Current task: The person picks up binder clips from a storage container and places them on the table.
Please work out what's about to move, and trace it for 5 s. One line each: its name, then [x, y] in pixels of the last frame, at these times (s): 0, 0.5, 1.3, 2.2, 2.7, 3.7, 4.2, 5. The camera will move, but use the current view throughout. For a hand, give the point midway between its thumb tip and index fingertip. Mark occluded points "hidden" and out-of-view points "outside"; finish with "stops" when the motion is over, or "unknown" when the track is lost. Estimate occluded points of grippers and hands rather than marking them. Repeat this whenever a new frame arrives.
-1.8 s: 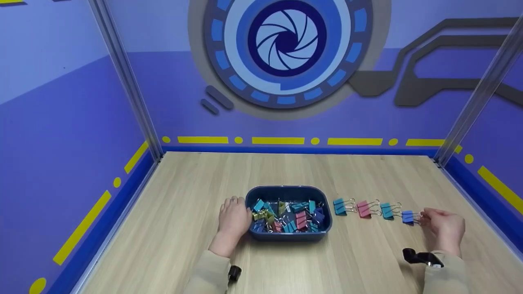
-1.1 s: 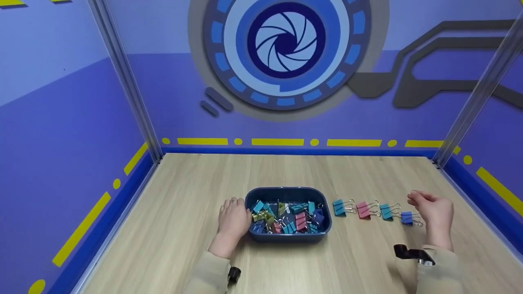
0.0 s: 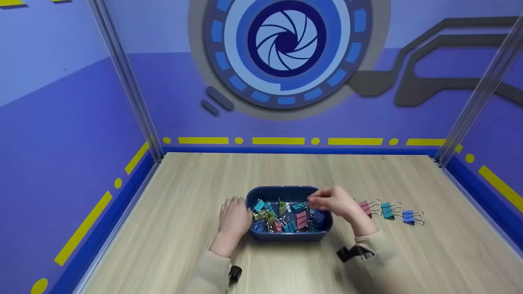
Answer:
teal binder clip: [290, 227] [290, 227] [291, 229] [288, 227] [299, 210] [388, 202] [429, 214] [432, 225]
right hand: [312, 202] [291, 210] [289, 225] [291, 216] [306, 201] [398, 196] [443, 211] [449, 222]

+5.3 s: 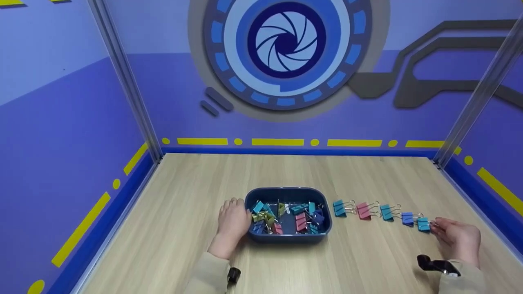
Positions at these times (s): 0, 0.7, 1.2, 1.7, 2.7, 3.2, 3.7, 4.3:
right hand: [438, 222] [439, 211] [432, 199] [391, 190] [321, 192] [297, 195] [291, 202] [288, 210]

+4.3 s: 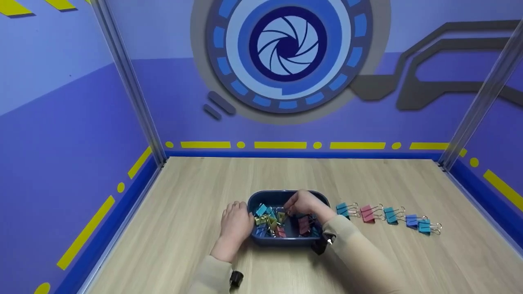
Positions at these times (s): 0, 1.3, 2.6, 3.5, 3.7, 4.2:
yellow binder clip: [282, 217] [284, 212] [354, 216] [354, 231] stops
right hand: [291, 213] [292, 206] [362, 213] [363, 225] [362, 225] [371, 213]

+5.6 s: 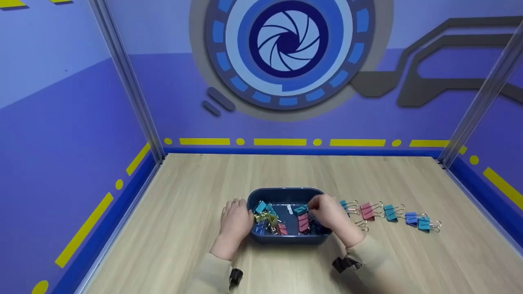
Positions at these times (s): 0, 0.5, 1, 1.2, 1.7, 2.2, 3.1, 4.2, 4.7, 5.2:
large pink binder clip: [303, 222] [303, 222] [301, 223] [300, 227] [298, 229] [297, 225] [311, 211] [379, 216] [384, 230] [382, 234]
right hand: [313, 213] [315, 217] [310, 217] [310, 218] [305, 220] [305, 216] [323, 203] [392, 210] [396, 225] [395, 228]

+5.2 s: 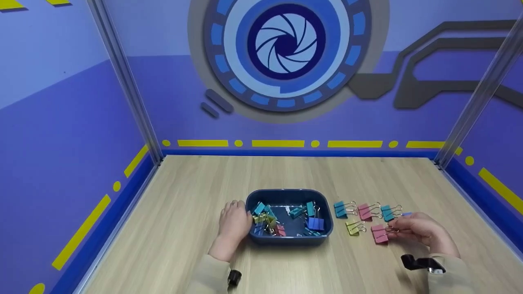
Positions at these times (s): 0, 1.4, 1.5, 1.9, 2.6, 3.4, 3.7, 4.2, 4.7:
large blue binder clip: [315, 223] [315, 223] [315, 223] [315, 223] [315, 223] [313, 227] [314, 229] [313, 231] [305, 231]
right hand: [393, 228] [396, 208] [390, 206] [349, 205] [317, 205] [320, 217] [323, 220] [325, 221] [314, 222]

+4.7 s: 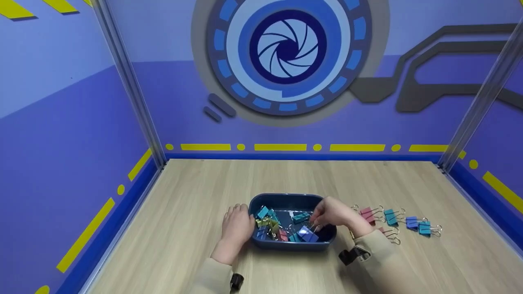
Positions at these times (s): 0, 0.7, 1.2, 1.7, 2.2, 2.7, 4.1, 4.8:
large blue binder clip: [307, 234] [308, 225] [327, 220] [367, 218] [403, 229] [421, 246] [416, 249] [416, 249]
right hand: [316, 225] [319, 217] [339, 214] [383, 213] [420, 222] [435, 239] unknown

